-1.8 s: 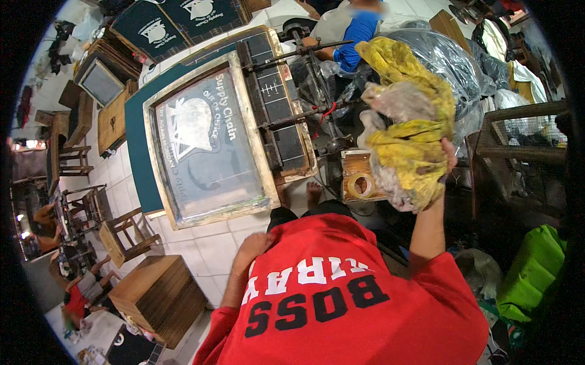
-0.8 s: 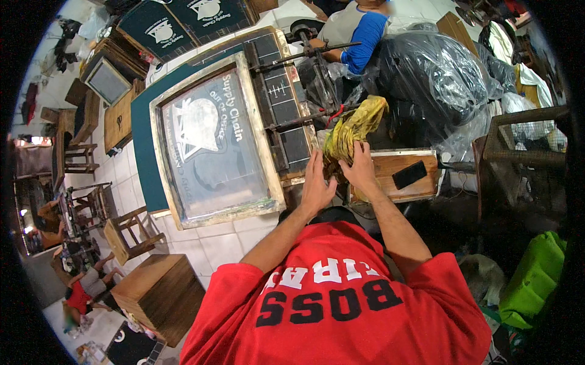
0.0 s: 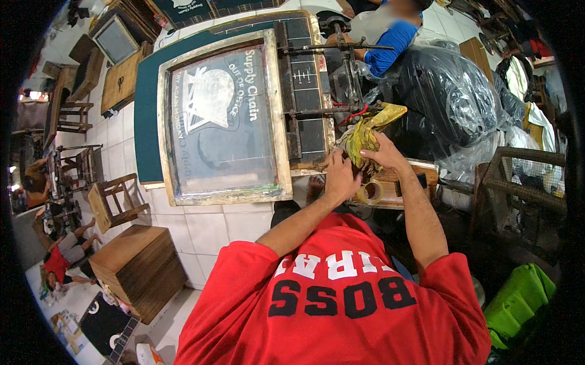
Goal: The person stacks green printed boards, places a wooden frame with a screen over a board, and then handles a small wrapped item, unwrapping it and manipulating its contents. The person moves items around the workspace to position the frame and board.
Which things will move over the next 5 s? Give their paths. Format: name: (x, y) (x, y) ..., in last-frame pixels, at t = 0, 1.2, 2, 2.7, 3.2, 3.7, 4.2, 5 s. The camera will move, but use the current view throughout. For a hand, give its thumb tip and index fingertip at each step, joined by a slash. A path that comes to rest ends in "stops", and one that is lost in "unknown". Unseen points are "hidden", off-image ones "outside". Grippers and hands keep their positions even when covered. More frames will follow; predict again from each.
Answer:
stained yellow rag bundle: (366, 137) (362, 149) stops
metal screw clamp: hidden hidden (211, 156) (211, 153) (222, 197) (250, 248) (285, 135) (274, 69)
metal screw clamp: hidden hidden (211, 159) (210, 154) (219, 196) (246, 244) (220, 187) (207, 153)
left hand: (359, 173)/(348, 156) (267, 254)/(266, 253) (283, 271)/(276, 271) (278, 268)/(272, 269) (272, 261)/(266, 260) (249, 242)/(251, 240) (217, 171)/(219, 174) (266, 88)/(257, 85)
right hand: (361, 152)/(369, 133) (320, 216)/(319, 210) (279, 207)/(282, 207) (216, 155)/(215, 142) (230, 202)/(228, 191) (256, 254)/(253, 242) (300, 127)/(286, 131) (291, 80)/(276, 61)

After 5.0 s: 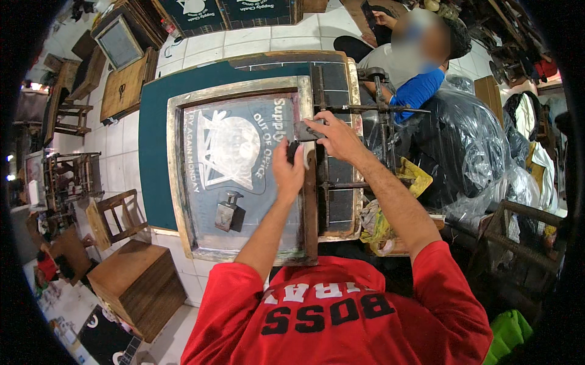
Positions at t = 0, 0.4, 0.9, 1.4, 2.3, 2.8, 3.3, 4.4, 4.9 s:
metal screw clamp: (309, 131) (314, 130) (312, 129) (322, 131) (408, 220) (345, 279) (322, 249) (313, 193) (334, 194)
left hand: (296, 149)/(285, 142) (305, 138)/(292, 134) (310, 136)/(295, 129) (331, 139)/(286, 132) (262, 259)/(296, 222) (289, 271)/(290, 262) (334, 196)/(336, 182) (295, 206)/(294, 198) (296, 203)/(295, 195)
right hand: (324, 142)/(310, 119) (334, 134)/(334, 127) (331, 139)/(327, 114) (338, 141)/(335, 119) (390, 228)/(407, 210) (334, 284)/(346, 277) (313, 253)/(323, 249) (314, 194)/(313, 189) (334, 196)/(344, 191)

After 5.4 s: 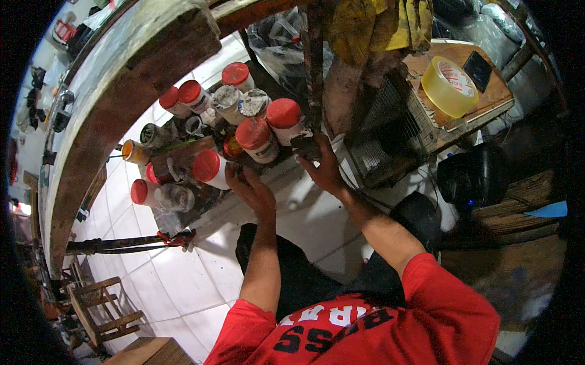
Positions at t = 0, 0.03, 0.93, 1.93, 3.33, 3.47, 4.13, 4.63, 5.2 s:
metal screw clamp: (306, 147) (308, 147) (336, 98) (327, 95) (330, 184) (334, 185) (343, 188) stops
left hand: (246, 169)/(230, 163) (245, 169)/(230, 163) (330, 79)/(337, 79) (314, 78)/(329, 79) (346, 194)/(312, 162) (347, 196)/(316, 163) (347, 202)/(334, 167) (340, 205)/(329, 173) (343, 207)/(329, 172)
right hand: (299, 157)/(309, 136) (300, 158)/(309, 136) (339, 93)/(340, 80) (329, 91)/(329, 80) (372, 194)/(371, 171) (371, 198)/(371, 175) (371, 195)/(373, 181) (368, 193)/(366, 181) (368, 198)/(369, 154)

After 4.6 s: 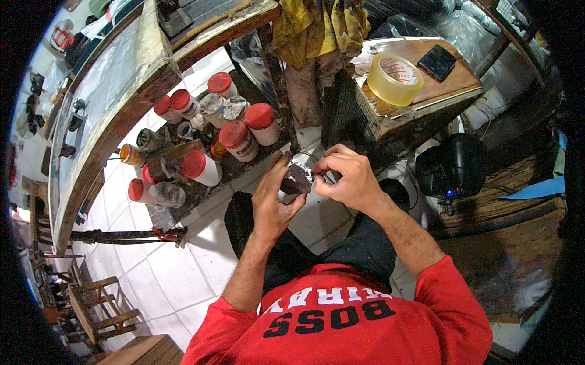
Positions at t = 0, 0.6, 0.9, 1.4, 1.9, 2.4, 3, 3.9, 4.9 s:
metal screw clamp: (298, 175) (298, 177) (299, 181) (301, 186) (304, 188) (295, 194) (296, 216) (248, 195) hidden
left hand: (302, 191)/(286, 161) (303, 192)/(286, 161) (303, 194)/(290, 163) (309, 203)/(295, 172) (307, 207)/(297, 169) (298, 214)/(295, 174) (294, 236)/(301, 193) (230, 187)/(238, 176) (278, 113)/(263, 92)
right hand: (322, 178)/(319, 167) (321, 181)/(317, 143) (324, 182)/(321, 151) (324, 184)/(323, 146) (326, 196)/(322, 149) (320, 195)/(323, 156) (328, 172)/(332, 139) (270, 107)/(273, 80) (332, 187)/(328, 167)

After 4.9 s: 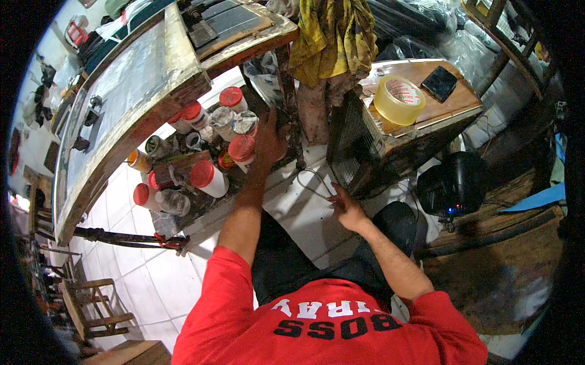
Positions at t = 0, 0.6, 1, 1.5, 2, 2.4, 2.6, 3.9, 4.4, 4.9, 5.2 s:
metal screw clamp: hidden hidden (288, 103) (269, 193) (270, 185) (268, 184) (264, 187) (269, 202) (266, 213) (255, 215) (249, 217)
metal screw clamp: (89, 122) (89, 122) (89, 122) (89, 122) (93, 117) (106, 51) (300, 185) hidden (303, 156) (313, 156) (307, 151)
left hand: (287, 130)/(274, 109) (287, 121)/(280, 96) (294, 131)/(285, 100) (276, 193)/(262, 180) (275, 185)/(270, 176) (272, 184)/(266, 176) (268, 186)/(262, 176) (268, 203)/(262, 190) (264, 216)/(255, 201) (256, 218)/(248, 203) (248, 220)/(245, 205)
right hand: (336, 204)/(332, 184) (288, 95)/(291, 72) (295, 86)/(301, 73) (92, 76)/(73, 85) (103, 100)/(79, 114) (139, 64)/(135, 18) (305, 203)/(300, 167) (307, 169)/(299, 156) (306, 155)/(308, 139) (307, 166)/(314, 148) (308, 159)/(307, 142)

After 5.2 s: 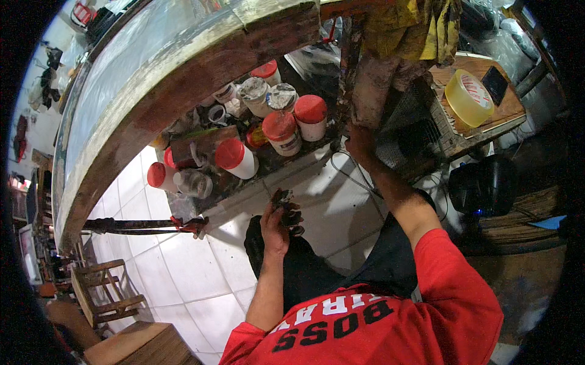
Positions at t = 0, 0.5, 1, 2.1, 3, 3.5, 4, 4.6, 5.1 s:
metal screw clamp: (285, 205) (287, 203) (282, 206) (307, 245) (319, 240) (319, 235) (299, 244) (309, 247) (309, 243)
metal screw clamp: (346, 132) (349, 135) (341, 137) (334, 213) (340, 212) (347, 207) (329, 210) (332, 215) (330, 208)
left hand: (284, 209)/(280, 191) (301, 201)/(300, 198) (298, 201)/(299, 199) (325, 228)/(312, 219) (332, 233)/(322, 215) (329, 224)/(319, 211) (311, 229)/(298, 218) (317, 229)/(308, 222) (315, 225)/(308, 220)
right hand: (347, 141)/(347, 123) (344, 146)/(345, 129) (336, 146)/(342, 133) (380, 208)/(371, 187) (366, 206)/(369, 199) (372, 198)/(373, 189) (371, 191)/(362, 186) (355, 203)/(358, 198) (352, 195)/(353, 184)

